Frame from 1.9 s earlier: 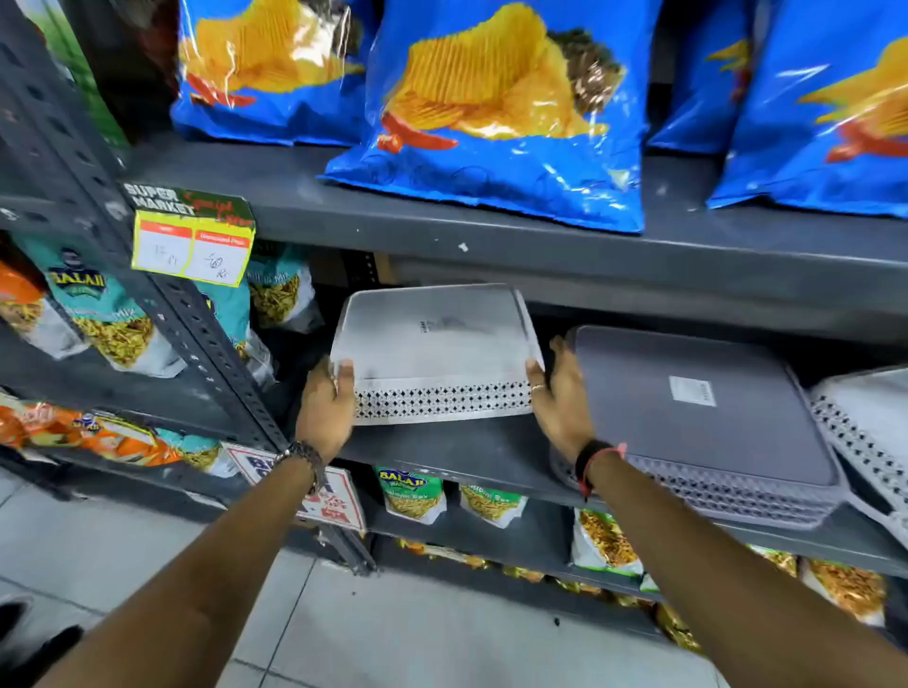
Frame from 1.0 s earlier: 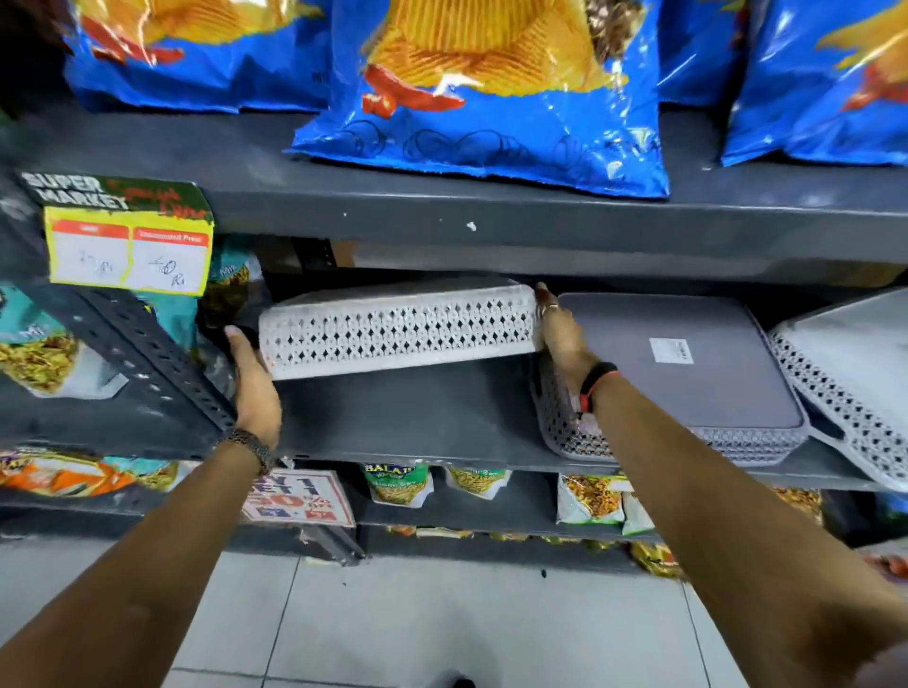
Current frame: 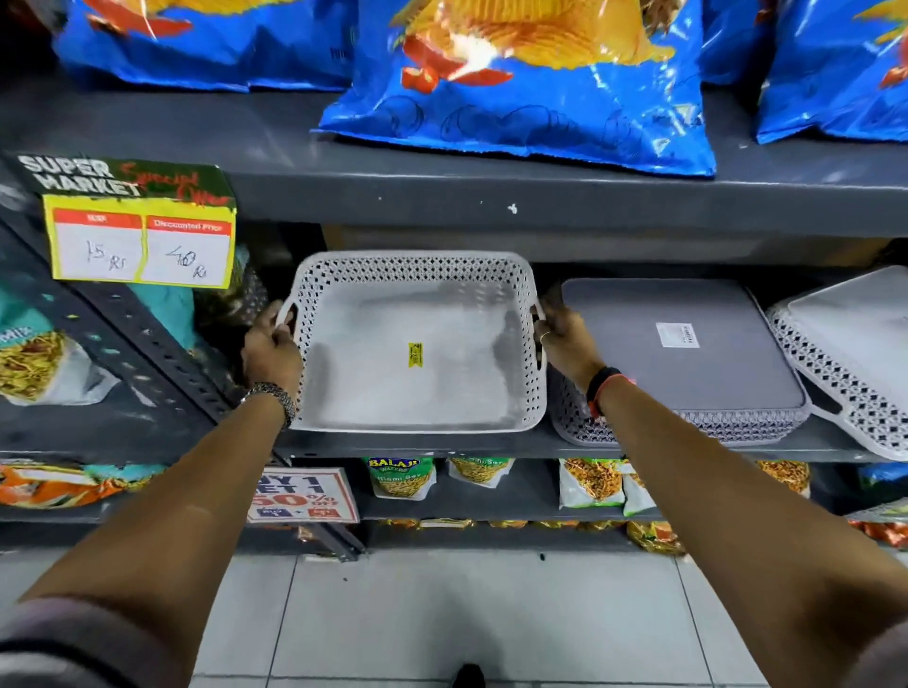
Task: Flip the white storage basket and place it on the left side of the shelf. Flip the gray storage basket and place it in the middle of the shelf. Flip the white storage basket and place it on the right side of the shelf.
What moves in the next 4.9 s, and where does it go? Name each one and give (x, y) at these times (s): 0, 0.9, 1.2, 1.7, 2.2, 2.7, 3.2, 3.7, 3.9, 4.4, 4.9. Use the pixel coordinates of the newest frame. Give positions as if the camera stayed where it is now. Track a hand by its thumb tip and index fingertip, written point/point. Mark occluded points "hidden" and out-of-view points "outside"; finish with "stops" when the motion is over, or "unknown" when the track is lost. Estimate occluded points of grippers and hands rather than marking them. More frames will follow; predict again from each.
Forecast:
white plastic storage basket: (414, 343) (381, 354) stops
gray plastic storage basket: (678, 360) (678, 360) (678, 360) (697, 368) (753, 321) (700, 332) (664, 344) (666, 355) stops
white plastic storage basket: (856, 357) (856, 357) (856, 357) (856, 357) (856, 357) (856, 357) (856, 357) (856, 357) (856, 357) (838, 362) (833, 362)
left hand: (279, 326)/(277, 307) (365, 298)/(371, 268) (554, 321)/(574, 314) (599, 348)/(604, 392) (587, 333)/(601, 335) (571, 305)/(550, 278) (554, 336)/(546, 310) (568, 349)/(548, 314) (575, 347)/(552, 310) (778, 347)/(782, 309) (849, 386)/(816, 396)
right hand: (545, 329)/(528, 312) (645, 316)/(633, 306) (793, 343)/(777, 337) (818, 359)/(776, 375) outside/(869, 309) (838, 317)/(815, 290) (774, 325)/(752, 314) (766, 329)/(751, 331) (782, 323)/(772, 325) outside outside

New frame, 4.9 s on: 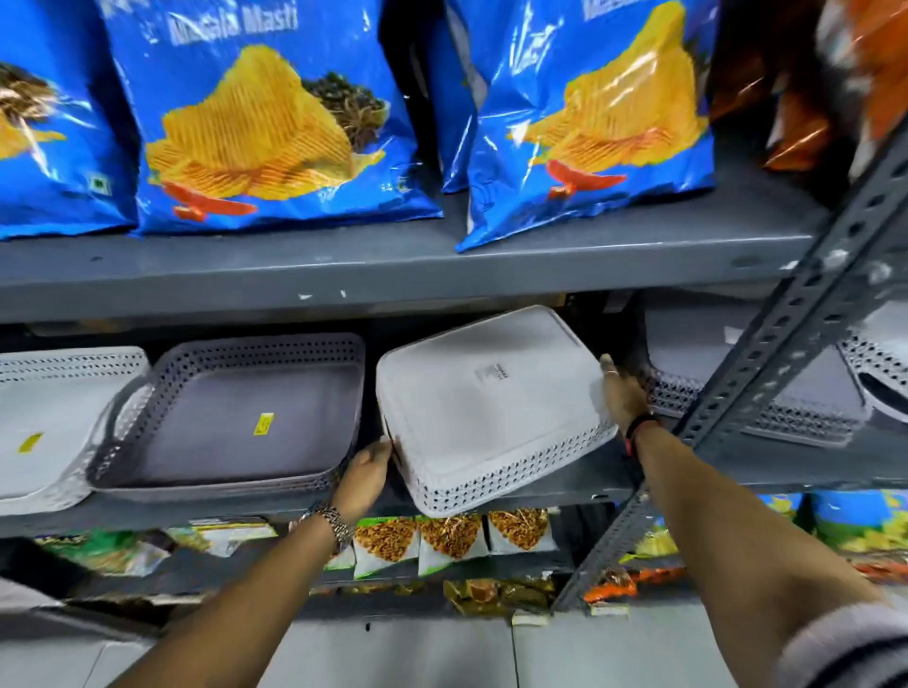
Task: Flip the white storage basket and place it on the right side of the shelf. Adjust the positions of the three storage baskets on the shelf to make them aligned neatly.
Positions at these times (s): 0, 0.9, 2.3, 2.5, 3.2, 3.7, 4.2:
white plastic storage basket: (43, 428) (43, 428) (43, 428) (43, 428) (43, 428) (43, 428) (18, 432)
white plastic storage basket: (497, 406) (499, 387) (499, 400) (499, 400) (509, 400) (509, 400) (492, 402)
left hand: (390, 437)/(397, 447) (318, 400)/(370, 396) (389, 417)/(386, 368) (387, 418)/(375, 368) (241, 416)/(236, 381) (130, 442)/(98, 436) (123, 451)/(125, 451)
right hand: (605, 354)/(597, 383) (657, 320)/(626, 327) (609, 379)/(603, 363) (612, 379)/(604, 364) (478, 383)/(493, 355) (350, 414)/(392, 399) (360, 422)/(363, 421)

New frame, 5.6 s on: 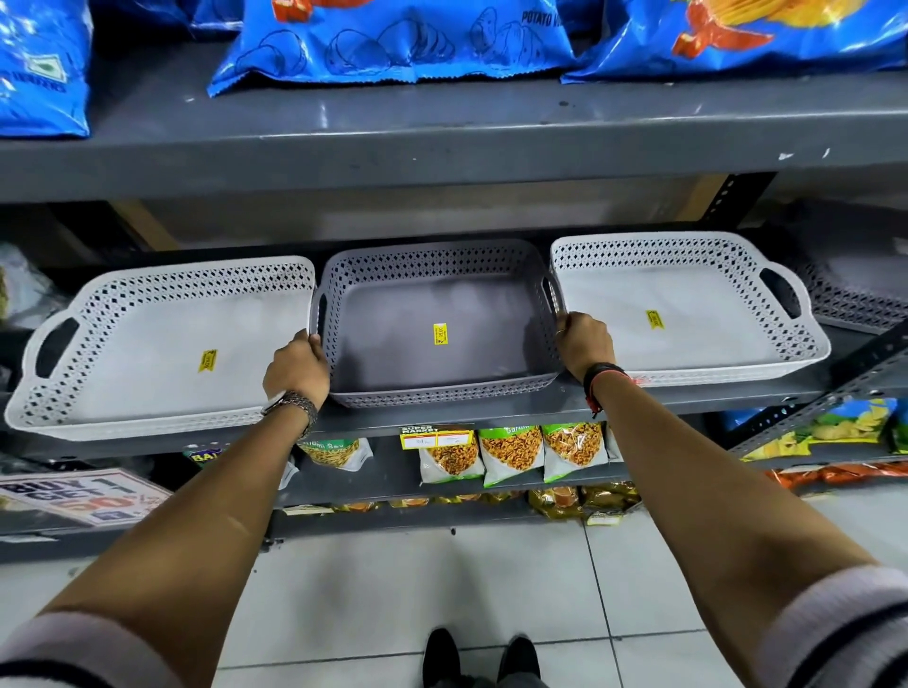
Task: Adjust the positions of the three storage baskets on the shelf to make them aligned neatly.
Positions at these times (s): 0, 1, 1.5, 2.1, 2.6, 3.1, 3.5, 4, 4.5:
gray plastic storage basket: (437, 322) (441, 339) (440, 342) (440, 341) (432, 341) stops
white plastic storage basket: (678, 308) (687, 321) (691, 323) (687, 322) (676, 321) stops
left hand: (313, 336)/(309, 350) (311, 353)/(291, 351) (512, 390)/(506, 365) (513, 390)/(511, 375) (352, 365)/(362, 347) (77, 432)/(111, 399) (74, 442)/(95, 425) (76, 434)/(92, 422) (70, 431)/(88, 421)
right hand: (568, 323)/(561, 330) (571, 335)/(565, 342) (653, 374)/(641, 359) (672, 395)/(645, 393) (656, 395)/(647, 367) (348, 410)/(334, 381) (274, 428)/(265, 414) (281, 422)/(265, 412) (288, 429)/(268, 429)

